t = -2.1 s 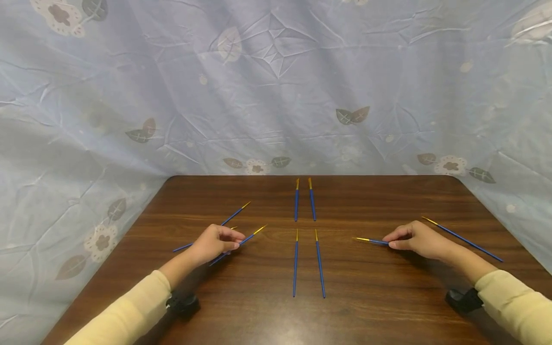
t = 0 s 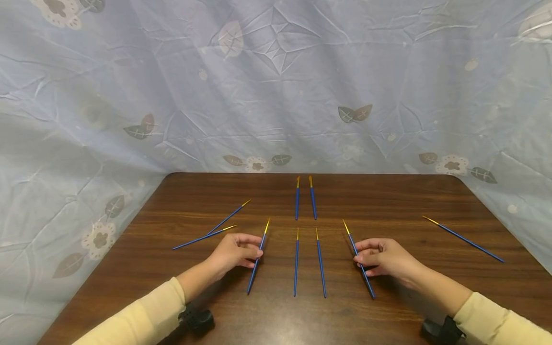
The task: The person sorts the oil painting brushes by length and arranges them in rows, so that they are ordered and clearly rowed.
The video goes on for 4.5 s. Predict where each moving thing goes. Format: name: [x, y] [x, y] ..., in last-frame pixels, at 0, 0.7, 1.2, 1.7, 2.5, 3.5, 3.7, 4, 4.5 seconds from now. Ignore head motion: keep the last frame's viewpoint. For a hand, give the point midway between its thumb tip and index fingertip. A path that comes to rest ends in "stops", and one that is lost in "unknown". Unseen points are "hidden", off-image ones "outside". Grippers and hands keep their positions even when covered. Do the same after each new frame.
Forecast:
blue paintbrush with gold tip: [359, 259] [354, 263] [351, 264] [348, 264] stops
right hand: [352, 252] [348, 259] [345, 260] [343, 260] stops

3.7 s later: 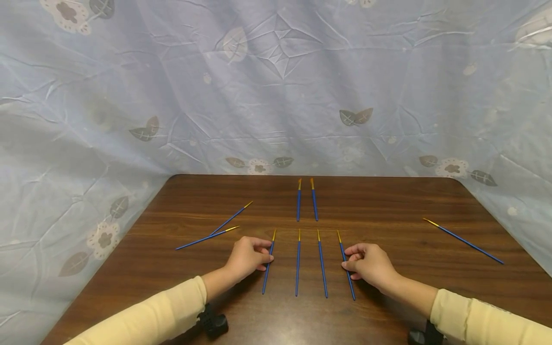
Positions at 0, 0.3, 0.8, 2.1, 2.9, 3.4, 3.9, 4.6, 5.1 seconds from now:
right hand: [343, 261] [342, 261] [342, 260] [352, 245] [380, 231] [412, 221] [434, 221] [442, 227] [441, 230]

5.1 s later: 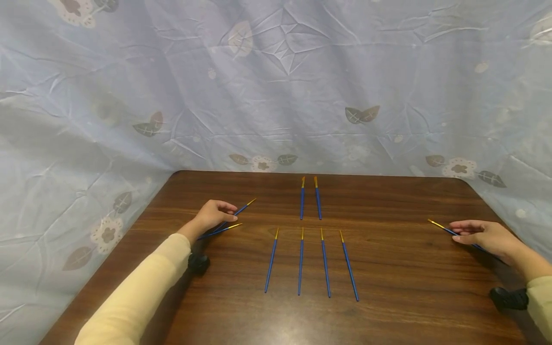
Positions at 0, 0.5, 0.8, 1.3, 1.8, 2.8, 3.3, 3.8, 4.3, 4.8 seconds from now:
blue paintbrush with gold tip: [235, 215] [235, 215] [235, 215] [234, 215] [234, 214] [234, 206] [237, 214] [240, 234] [243, 250] [245, 256]
blue paintbrush with gold tip: [468, 241] [470, 242] [470, 242] [470, 242] [469, 240] [466, 230] [449, 231] [424, 243] [395, 257] [377, 267]
left hand: [236, 213] [238, 214] [238, 214] [237, 213] [235, 213] [234, 205] [238, 214] [241, 232] [244, 246] [248, 250]
right hand: [447, 231] [449, 232] [449, 232] [449, 232] [450, 231] [446, 218] [436, 219] [412, 231] [385, 242] [368, 251]

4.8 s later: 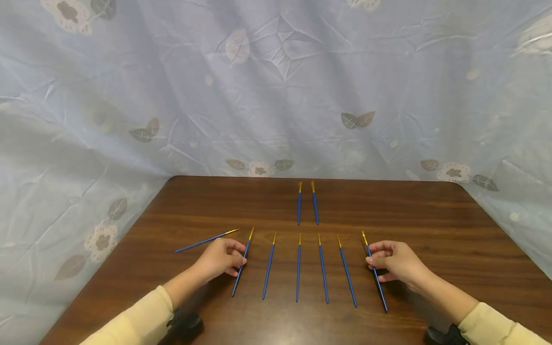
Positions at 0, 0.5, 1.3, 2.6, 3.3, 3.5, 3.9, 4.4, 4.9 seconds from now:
left hand: [246, 256] [247, 256] [247, 258] [249, 258] [245, 252] [240, 246] [217, 230] [205, 232] [213, 235]

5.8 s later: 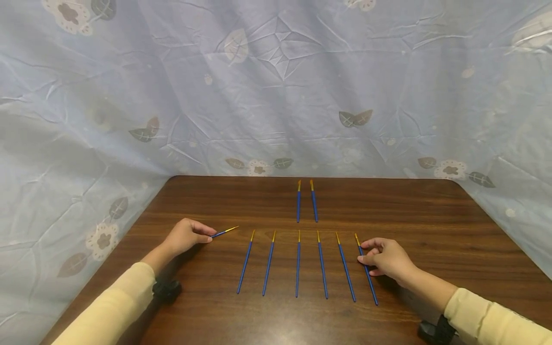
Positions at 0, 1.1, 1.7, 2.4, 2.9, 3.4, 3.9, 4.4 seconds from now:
blue paintbrush with gold tip: [208, 239] [214, 239] [216, 251] [218, 258] [219, 259] stops
left hand: [214, 236] [217, 234] [220, 239] [223, 246] [224, 248] stops

